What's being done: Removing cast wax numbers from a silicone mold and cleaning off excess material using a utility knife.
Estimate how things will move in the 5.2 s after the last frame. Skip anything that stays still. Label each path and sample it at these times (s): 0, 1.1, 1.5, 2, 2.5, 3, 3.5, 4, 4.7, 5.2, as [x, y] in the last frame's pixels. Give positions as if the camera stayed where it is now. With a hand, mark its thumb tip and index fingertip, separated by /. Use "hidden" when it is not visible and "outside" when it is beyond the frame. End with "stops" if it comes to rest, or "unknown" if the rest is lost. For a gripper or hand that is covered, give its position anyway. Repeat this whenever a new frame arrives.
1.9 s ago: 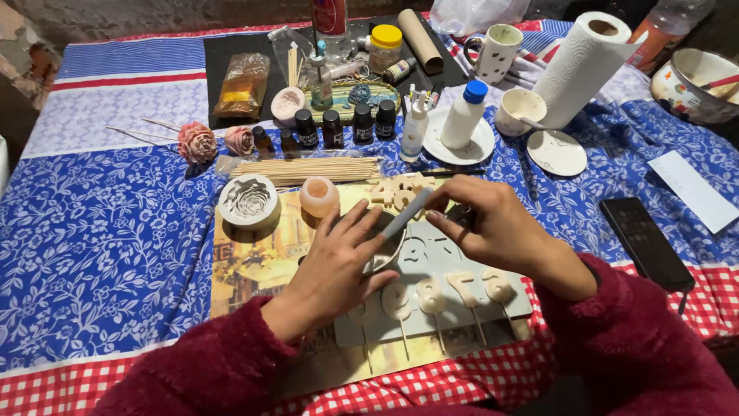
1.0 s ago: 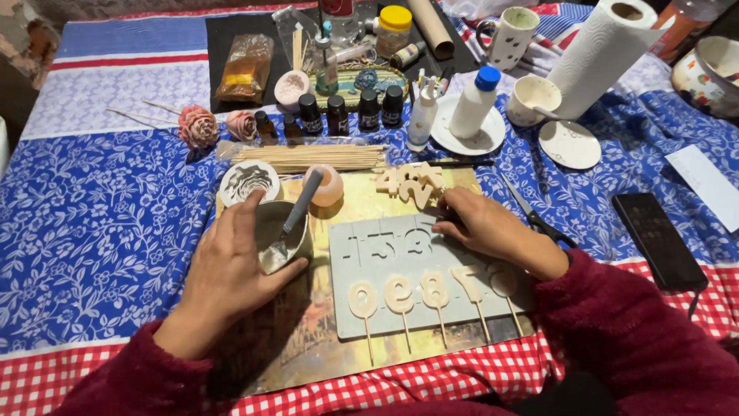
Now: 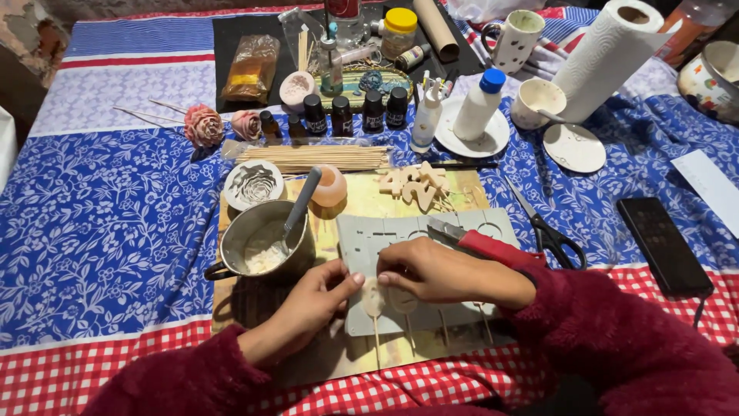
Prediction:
metal mug with gray-handled utensil: [267, 243] [267, 243] [267, 243] [267, 243] [267, 243] [267, 243] [254, 255] [296, 238] [372, 244] [372, 244]
wax number zero on a stick: [372, 296] [382, 291] [379, 293] [379, 293] [393, 291] [370, 255] [270, 217] [269, 220] [357, 228] [348, 227]
left hand: [359, 279]/[353, 293] [356, 273]/[358, 273] [356, 275]/[354, 273] [352, 280]/[348, 272] [345, 277]/[339, 259] [366, 294]/[348, 232] [246, 225]/[259, 212] [238, 236]/[250, 216] [335, 242]/[340, 223] [337, 207]/[348, 198]
right hand: [381, 285]/[385, 277] [369, 298]/[384, 272] [368, 302]/[379, 276] [365, 308]/[377, 280] [376, 280]/[385, 282] [360, 228]/[362, 256] [309, 286]/[289, 250] [338, 253]/[329, 235] [456, 227]/[460, 208] [437, 256]/[440, 233]

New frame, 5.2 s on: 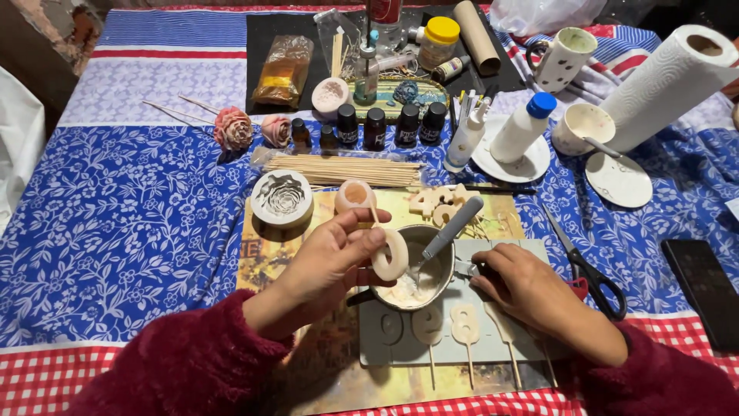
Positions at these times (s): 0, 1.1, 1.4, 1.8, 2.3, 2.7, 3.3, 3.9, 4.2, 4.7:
wax number zero on a stick: [388, 252] [403, 264] [405, 268] [405, 266] [403, 264] [403, 261] [402, 257] [404, 255] [411, 259] [407, 253]
red utility knife: [514, 277] [471, 280] [471, 285] [471, 284] [466, 281] [465, 278] [467, 272] [474, 271] [477, 272] [470, 274]
left hand: [379, 232]/[389, 221] [395, 251]/[404, 244] [398, 255]/[406, 250] [397, 253]/[403, 248] [396, 253]/[402, 245] [395, 248]/[401, 239] [393, 245]/[401, 237] [392, 244]/[395, 231] [400, 255]/[406, 238] [396, 246]/[404, 237]
right hand: [473, 285]/[477, 262] [438, 247]/[456, 275] [431, 256]/[449, 274] [429, 256]/[448, 273] [427, 263]/[445, 276] [424, 263]/[447, 275] [422, 267]/[449, 273] [438, 258]/[463, 262] [444, 253]/[464, 266] [434, 262]/[456, 272]

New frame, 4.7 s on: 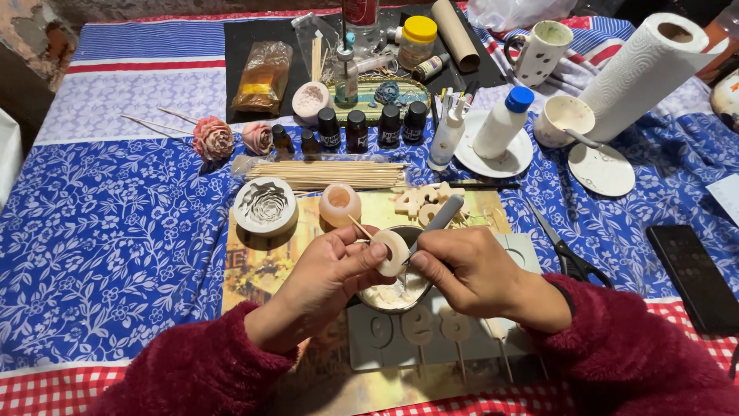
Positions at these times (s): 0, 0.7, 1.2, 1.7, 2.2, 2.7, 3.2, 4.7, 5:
wax number zero on a stick: [389, 252] [389, 255] [389, 252] [389, 249] [390, 246] [401, 238] [395, 242] stops
red utility knife: [456, 269] [456, 267] [454, 267] [455, 263] [455, 261] [475, 257] [472, 267] [460, 272] [459, 273]
left hand: [378, 246]/[387, 236] [378, 247]/[386, 237] [378, 243]/[387, 236] [377, 245]/[374, 235] [377, 246]/[374, 227] [365, 244]/[384, 225] [372, 250]/[390, 225] [376, 246]/[393, 233] [376, 245]/[391, 231]
right hand: [416, 259]/[438, 267] [415, 254]/[437, 262] [411, 261]/[433, 264] [405, 274]/[415, 235] [403, 275]/[414, 220] [420, 254]/[431, 224] [444, 224]/[441, 243] [423, 243]/[433, 253] [417, 250]/[426, 255]

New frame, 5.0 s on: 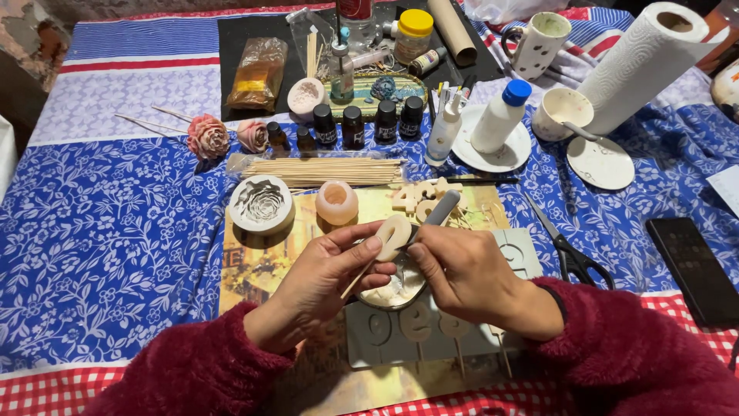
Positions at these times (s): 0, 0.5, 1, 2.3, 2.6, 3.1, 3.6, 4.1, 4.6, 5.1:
left hand: [372, 242]/[388, 228] [372, 240]/[388, 227] [373, 238]/[389, 227] [372, 241]/[383, 227] [378, 250]/[386, 227] [383, 256]/[392, 224] [381, 254]/[388, 224] [379, 250]/[383, 228] stops
right hand: [413, 246]/[422, 252] [408, 253]/[420, 257] [408, 249]/[423, 254] [417, 247]/[432, 254] [427, 235]/[441, 247] [418, 238]/[435, 253] [412, 250]/[431, 260] [412, 251]/[433, 259] [417, 249]/[434, 258] [413, 256]/[432, 264]

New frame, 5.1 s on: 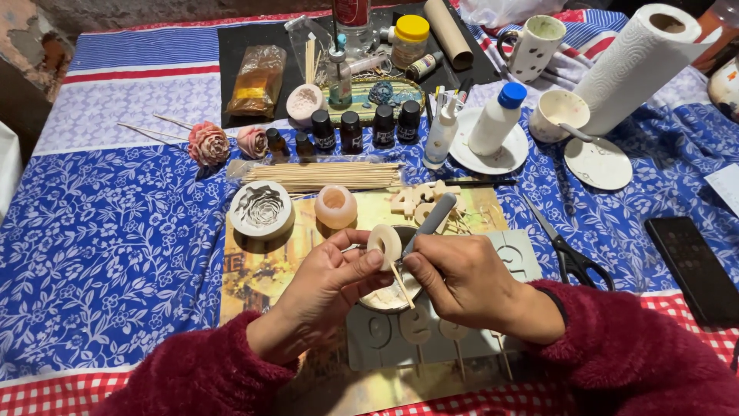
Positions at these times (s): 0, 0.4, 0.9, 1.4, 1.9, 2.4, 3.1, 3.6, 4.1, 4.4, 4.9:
wax number zero on a stick: [383, 247] [382, 247] [384, 246] [382, 245] [377, 245] [376, 243] [373, 234] [370, 239] [373, 252] [385, 258] [394, 267]
red utility knife: [454, 273] [451, 276] [452, 273] [451, 274] [454, 268] [455, 266] [462, 266] [458, 270] [459, 270] [463, 273] [469, 281]
left hand: [376, 253]/[381, 239] [375, 254]/[380, 238] [375, 253]/[381, 236] [374, 253]/[374, 231] [370, 251]/[372, 225] [369, 249]/[372, 230] [397, 277]/[392, 266] [387, 270]/[374, 208] [387, 285]/[374, 222] [392, 295]/[383, 233] [395, 300]/[399, 246]
right hand: [408, 260]/[428, 268] [401, 263]/[425, 272] [407, 259]/[425, 267] [406, 264]/[427, 274] [411, 259]/[435, 263] [416, 269]/[431, 263] [414, 267]/[417, 274] [413, 273]/[417, 279] [414, 285]/[410, 266] [435, 232]/[429, 262] [431, 239]/[448, 277]

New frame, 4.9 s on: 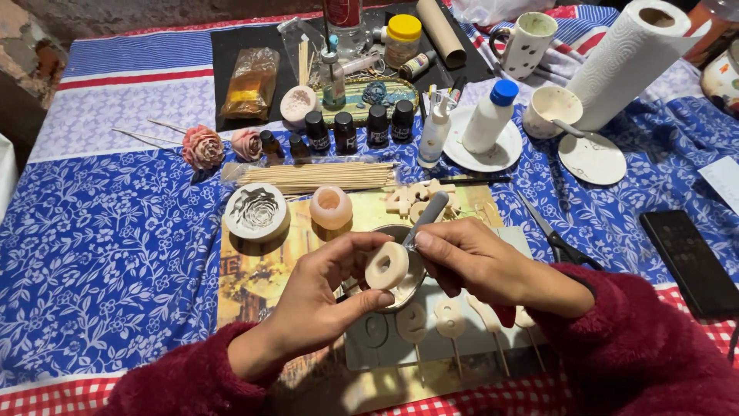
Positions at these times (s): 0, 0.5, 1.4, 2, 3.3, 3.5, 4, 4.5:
left hand: [389, 299]/[392, 245] [392, 302]/[395, 248] [376, 292]/[392, 242] stops
right hand: [422, 236]/[442, 275] [420, 236]/[441, 277] [414, 278]/[417, 277] [402, 294]/[396, 275] [398, 285]/[395, 284] [399, 285]/[396, 283] [397, 283]/[396, 284] [397, 280]/[389, 278]

